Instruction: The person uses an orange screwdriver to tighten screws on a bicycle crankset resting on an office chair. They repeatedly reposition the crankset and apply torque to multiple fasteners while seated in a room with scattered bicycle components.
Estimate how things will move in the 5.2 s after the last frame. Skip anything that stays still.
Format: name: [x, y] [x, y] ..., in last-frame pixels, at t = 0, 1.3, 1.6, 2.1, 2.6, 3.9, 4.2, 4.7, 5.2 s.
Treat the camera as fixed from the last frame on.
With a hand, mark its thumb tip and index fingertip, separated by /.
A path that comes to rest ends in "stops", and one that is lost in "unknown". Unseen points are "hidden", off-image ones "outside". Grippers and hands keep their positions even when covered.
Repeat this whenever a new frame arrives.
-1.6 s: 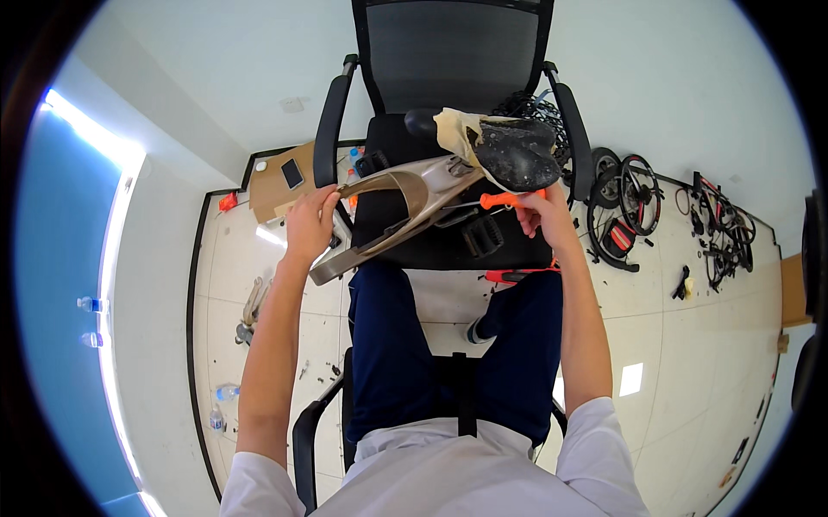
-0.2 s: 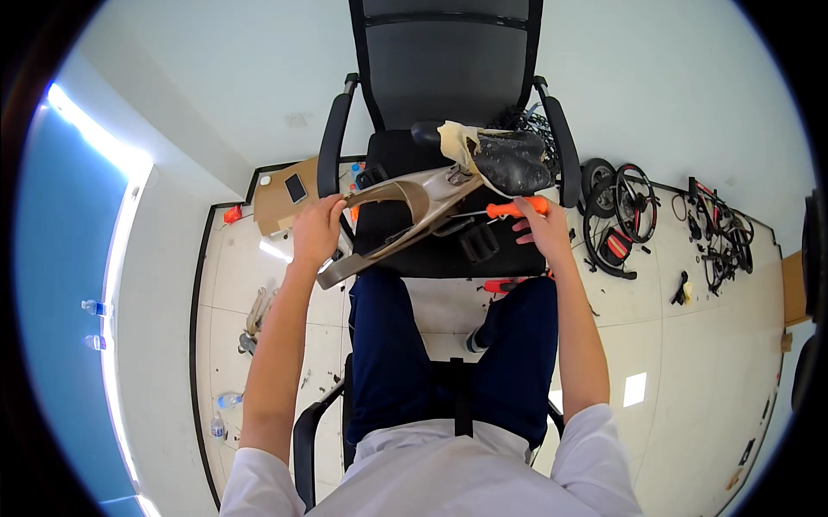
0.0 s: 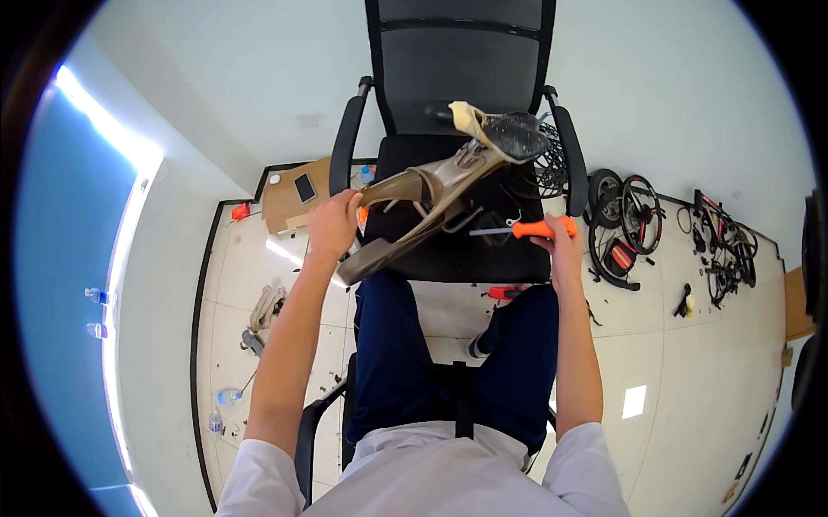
bronze bicycle frame with worn saddle and crankset: [446, 181] [426, 181] [456, 175] [485, 157] [497, 159] [447, 193] [443, 186] [459, 179] [398, 189]
orange T-handle screwdriver: [528, 229] [482, 328] [478, 326] [471, 325] [467, 326] [538, 306] [534, 309] [526, 316] [489, 307]
left hand: [359, 195]/[355, 196] [373, 248]/[379, 189] [405, 221]/[420, 153] [467, 166]/[467, 95] [491, 178]/[487, 106] [511, 304]/[526, 259] [430, 263]/[438, 257] [450, 188]/[438, 181] [388, 215]/[380, 201]
right hand: [547, 217]/[543, 221] [482, 307]/[481, 303] [482, 300]/[482, 305] [477, 304]/[476, 303] [472, 304]/[469, 303] [538, 261]/[544, 256] [526, 266]/[540, 258] [522, 276]/[529, 270] [464, 276]/[469, 276]

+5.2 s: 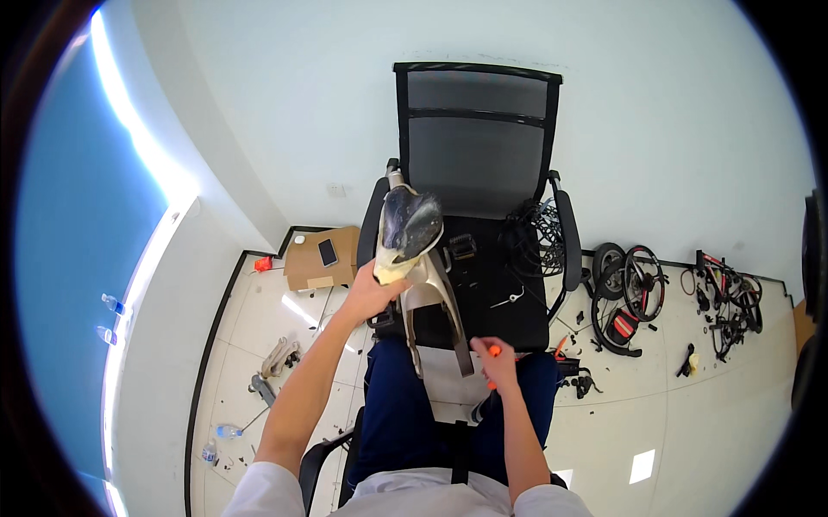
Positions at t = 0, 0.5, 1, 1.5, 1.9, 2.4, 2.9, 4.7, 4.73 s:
bronze bicycle frame with worn saddle and crankset: [419, 264] [416, 279] [431, 280] [436, 285] [429, 288] [428, 291] [431, 291] [435, 276] [434, 278]
orange T-handle screwdriver: [493, 371] [462, 289] [464, 296] [477, 308] [466, 309] [464, 311] [469, 314] [505, 275] [504, 272]
left hand: [410, 285]/[403, 272] [409, 319]/[404, 285] [415, 320]/[414, 283] [415, 321]/[415, 282] [406, 323]/[406, 289] [406, 324]/[406, 291] [409, 325]/[413, 290] [394, 280]/[389, 266] [392, 280]/[387, 265]
right hand: [471, 343]/[476, 343] [440, 259]/[441, 258] [453, 266]/[457, 275] [478, 275]/[460, 274] [451, 284]/[449, 284] [447, 283]/[453, 289] [457, 283]/[462, 292] [511, 262]/[514, 268] [510, 257]/[514, 262]

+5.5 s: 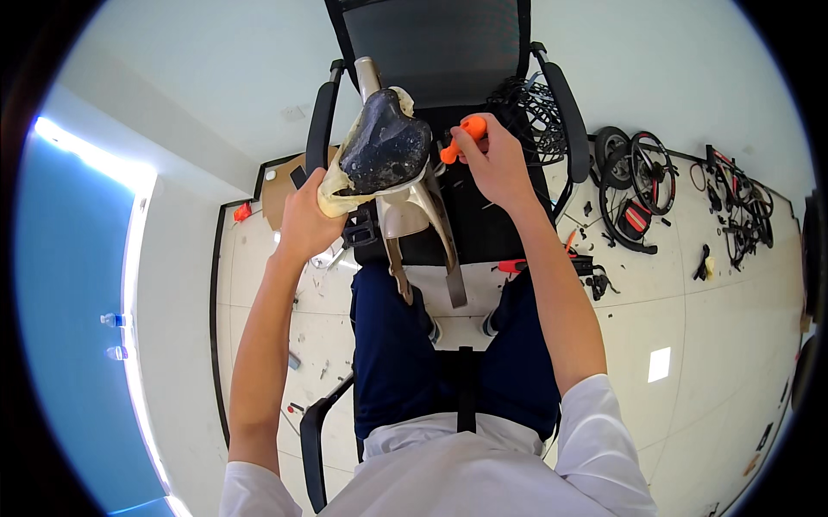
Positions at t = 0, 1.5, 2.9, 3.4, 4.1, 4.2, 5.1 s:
orange T-handle screwdriver: [455, 147] [425, 116] [441, 107] [433, 97] [437, 129] [430, 102] [439, 134]
right hand: [455, 132]/[465, 131] [421, 135]/[407, 111] [411, 115]/[415, 110] [425, 100]/[425, 92] [421, 103]/[428, 93] [425, 102]/[432, 88] [433, 103]/[440, 107]

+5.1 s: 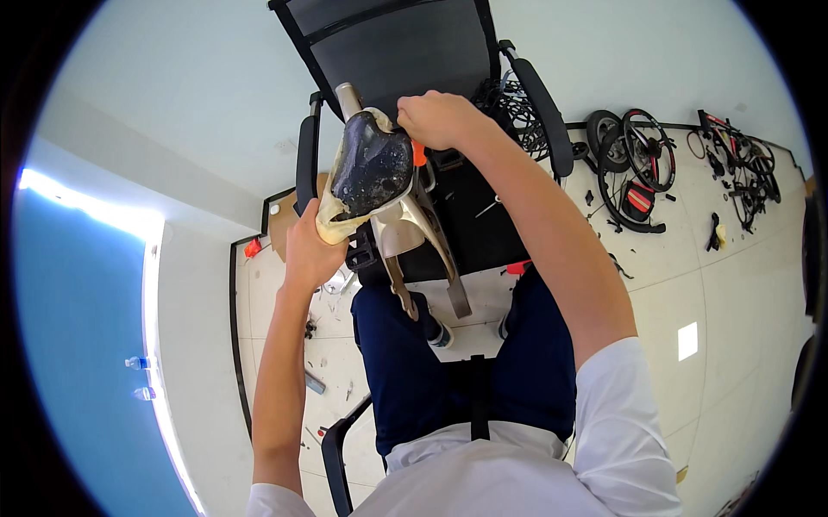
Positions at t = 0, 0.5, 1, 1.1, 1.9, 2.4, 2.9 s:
orange T-handle screwdriver: [418, 151] [417, 142] [425, 146] [425, 150] [413, 125] [391, 125] hidden
left hand: [344, 231]/[332, 214] [347, 231]/[335, 208] [347, 228]/[335, 207] [347, 228]/[336, 207] [346, 229]/[335, 209] [346, 232]/[334, 216] [371, 229]/[354, 211]
right hand: [406, 123]/[416, 124] [403, 129]/[403, 130] [417, 121]/[442, 135] [411, 123]/[433, 131] [386, 129]/[401, 119] [378, 152]/[386, 118] [409, 158]/[412, 121]

